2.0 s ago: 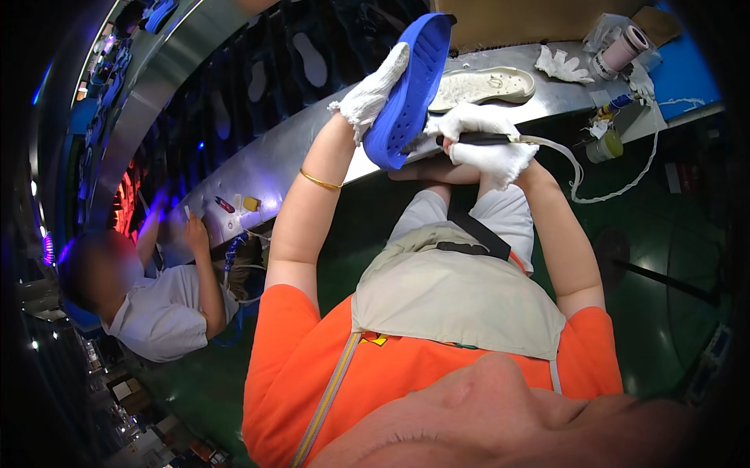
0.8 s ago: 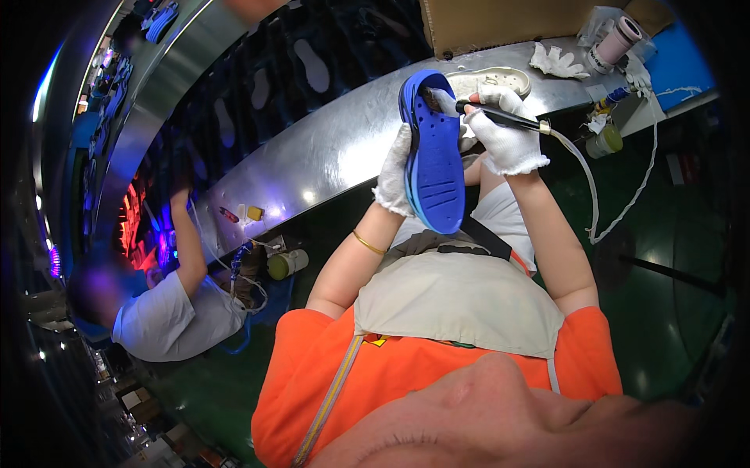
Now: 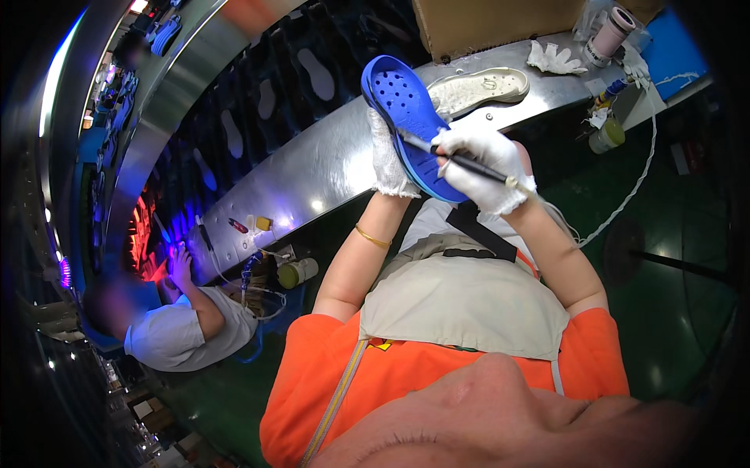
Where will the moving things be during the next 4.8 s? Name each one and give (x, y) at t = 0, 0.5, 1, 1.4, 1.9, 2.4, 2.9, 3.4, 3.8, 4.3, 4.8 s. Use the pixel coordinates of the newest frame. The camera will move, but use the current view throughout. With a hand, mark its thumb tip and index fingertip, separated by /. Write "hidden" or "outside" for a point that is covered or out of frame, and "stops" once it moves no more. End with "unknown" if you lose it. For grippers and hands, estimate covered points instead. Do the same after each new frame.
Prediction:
blue shoe sole: (412, 126) (401, 121) (404, 100) (400, 93) (403, 91) (422, 92) (441, 118) (439, 132) (408, 101) (420, 114) (431, 120)
black glue brush with hose: (462, 161) (467, 155) (467, 165) (468, 158) (466, 178) (458, 166) (462, 153) (487, 149) (462, 176) (477, 137) (490, 78)
left hand: (369, 109)/(418, 95) (349, 106)/(398, 89) (357, 119)/(408, 94) (350, 112)/(400, 87) (344, 99)/(410, 77) (377, 81)/(429, 84) (414, 92)/(444, 105) (418, 99)/(440, 110) (364, 100)/(414, 91) (385, 122)/(415, 110) (383, 122)/(436, 110)
right hand: (446, 164)/(446, 153) (449, 161)/(445, 152) (449, 170)/(447, 161) (454, 165)/(450, 157) (451, 188)/(448, 180) (444, 181)/(441, 170) (444, 181)/(443, 164) (485, 170)/(473, 153) (441, 184)/(437, 181) (456, 136)/(454, 131) (473, 76)/(476, 68)

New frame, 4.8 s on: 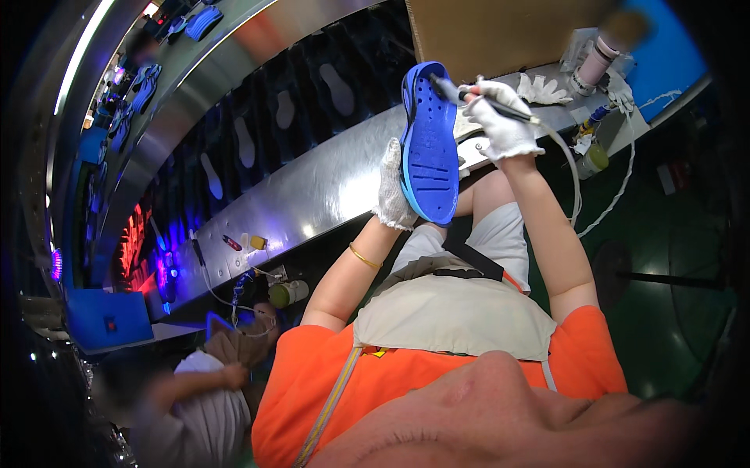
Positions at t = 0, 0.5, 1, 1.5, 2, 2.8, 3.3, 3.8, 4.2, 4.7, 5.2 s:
blue shoe sole: (430, 143) (397, 116) outside outside hidden hidden hidden hidden hidden hidden hidden
blue shoe sole: (203, 21) (203, 21) (203, 21) (205, 17) (201, 44) (415, 186) (433, 188) (420, 200) (429, 210) (381, 162) (359, 138)
black glue brush with hose: (485, 101) (463, 156) (489, 141) (480, 152) (476, 159) (480, 162) (464, 174) (457, 203) (472, 219) (458, 204) (452, 201)
left hand: (389, 138)/(436, 131) (357, 110)/(399, 103) outside (218, 22)/(205, 13) (198, 27)/(168, 32) (357, 157)/(417, 139) (388, 165)/(429, 148) (371, 162)/(420, 154) (390, 195)/(437, 194) (337, 171)/(408, 136) (307, 160)/(389, 110)
right hand: (470, 99)/(473, 92) (460, 155)/(452, 147) (482, 146)/(482, 136) (466, 159)/(469, 146) (462, 167)/(464, 155) (465, 166)/(466, 153) (446, 176)/(448, 162) (442, 211)/(443, 198) (459, 222)/(461, 214) (437, 210)/(439, 202) (437, 200)/(436, 197)

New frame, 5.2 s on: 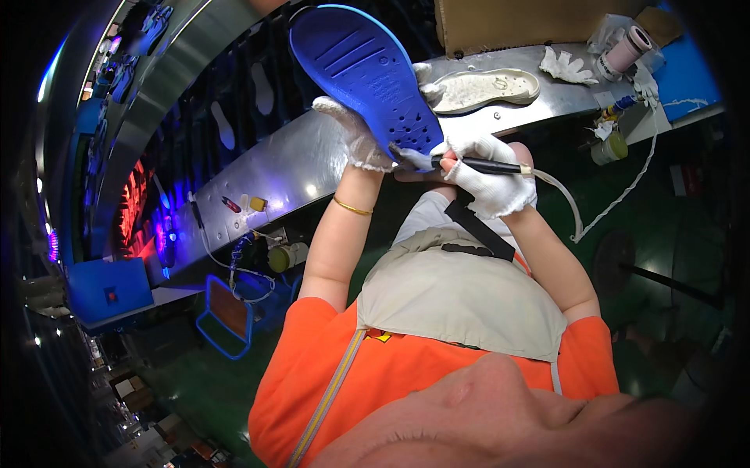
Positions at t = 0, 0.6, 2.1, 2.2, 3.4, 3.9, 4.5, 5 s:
blue shoe sole: (368, 87) (426, 87) (437, 137) (441, 138) (427, 106) (417, 87) (423, 85) (443, 90)
black glue brush with hose: (466, 164) (474, 151) (507, 118) (508, 115) (494, 134) (471, 175) (478, 172) (475, 167)
left hand: (309, 110)/(403, 61) (385, 68)/(437, 78) (409, 118)/(444, 111) (415, 121)/(449, 113) (371, 115)/(424, 94) (361, 107)/(420, 84) (369, 83)/(427, 73) (398, 73)/(449, 77)
right hand: (450, 161)/(449, 157) (461, 166)/(458, 156) (485, 121)/(489, 108) (486, 118)/(490, 105) (474, 137)/(473, 125) (452, 180)/(454, 170) (464, 179)/(460, 173) (463, 177)/(458, 165)

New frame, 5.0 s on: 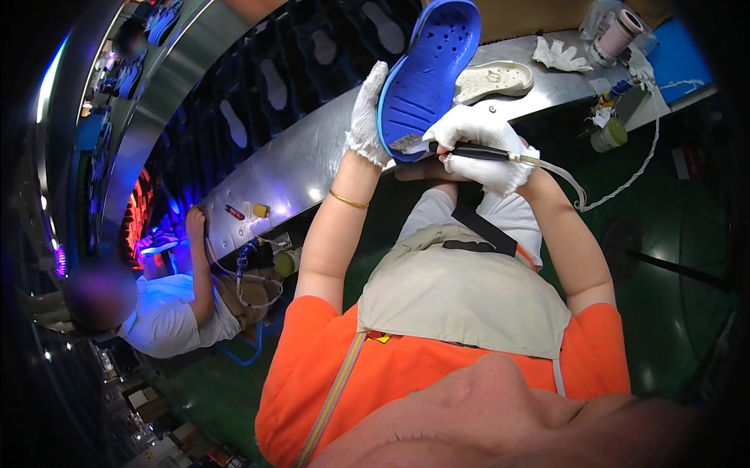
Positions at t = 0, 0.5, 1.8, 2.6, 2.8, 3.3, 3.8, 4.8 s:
blue shoe sole: (427, 80) (453, 108) (415, 95) (432, 112) (434, 113) (425, 115) (418, 109) (414, 115)
black glue brush with hose: (462, 150) (466, 138) (460, 148) (501, 84) (475, 89) (487, 108) (474, 129) (469, 150)
left hand: (381, 65)/(432, 67) (429, 81)/(450, 92) (374, 103)/(412, 91) (395, 110)/(443, 96) (390, 109)/(450, 101) (382, 107)/(431, 98) (377, 98)/(422, 88) (372, 104)/(420, 96)
right hand: (450, 161)/(445, 148) (448, 164)/(447, 149) (445, 150)/(444, 140) (483, 77)/(482, 71) (467, 93)/(465, 82) (476, 111)/(476, 103) (459, 132)/(455, 126) (455, 157)/(457, 152)

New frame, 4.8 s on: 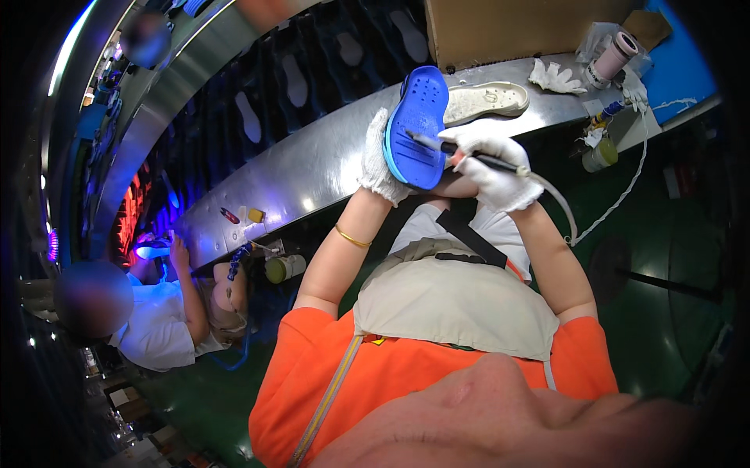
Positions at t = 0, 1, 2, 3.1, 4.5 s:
blue shoe sole: (417, 126) outside hidden hidden hidden
blue shoe sole: hidden outside (371, 127) (441, 178) (384, 113)
black glue brush with hose: (471, 154) (488, 130) (501, 145) (487, 176) (484, 171)
left hand: (381, 110)/(426, 106) (217, 0)/(203, 5) (325, 105)/(393, 87) (389, 140)/(438, 132) (325, 135)/(408, 87)
right hand: (458, 161)/(459, 156) (477, 139)/(484, 122) (488, 146)/(492, 130) (471, 183)/(468, 166) (469, 173)/(470, 166)

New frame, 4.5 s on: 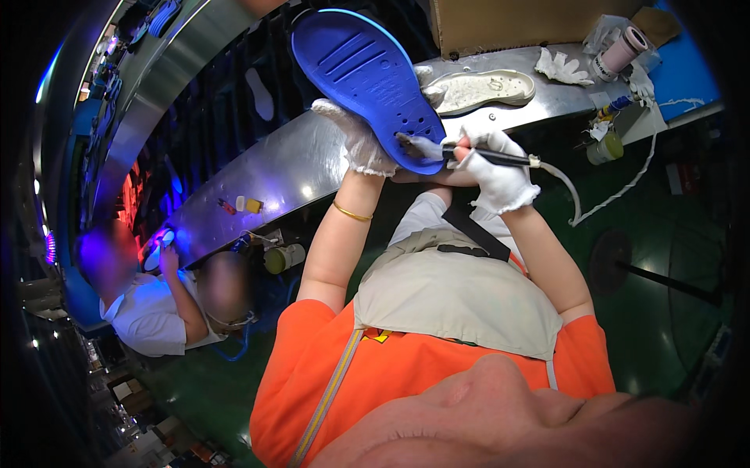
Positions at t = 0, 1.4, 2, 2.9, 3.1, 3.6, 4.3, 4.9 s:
blue shoe sole: (369, 90) (416, 99) (386, 128) (441, 141) (432, 135) (411, 113) (413, 87) (418, 76)
black glue brush with hose: (473, 153) (476, 136) (486, 129) (480, 133) (487, 140) (464, 162) (475, 150) (475, 149)
left hand: (306, 112)/(396, 63) (412, 58)/(432, 83) (353, 92)/(406, 97) (399, 107)/(443, 101) (384, 104)/(428, 96) (364, 88)/(413, 79) (361, 99)/(419, 80) (359, 77)/(423, 63)
right hand: (457, 155)/(458, 148) (462, 153)/(460, 148) (472, 137)/(470, 125) (461, 136)/(465, 123) (466, 145)/(465, 131) (448, 166)/(448, 155) (456, 156)/(455, 144) (460, 156)/(455, 147)

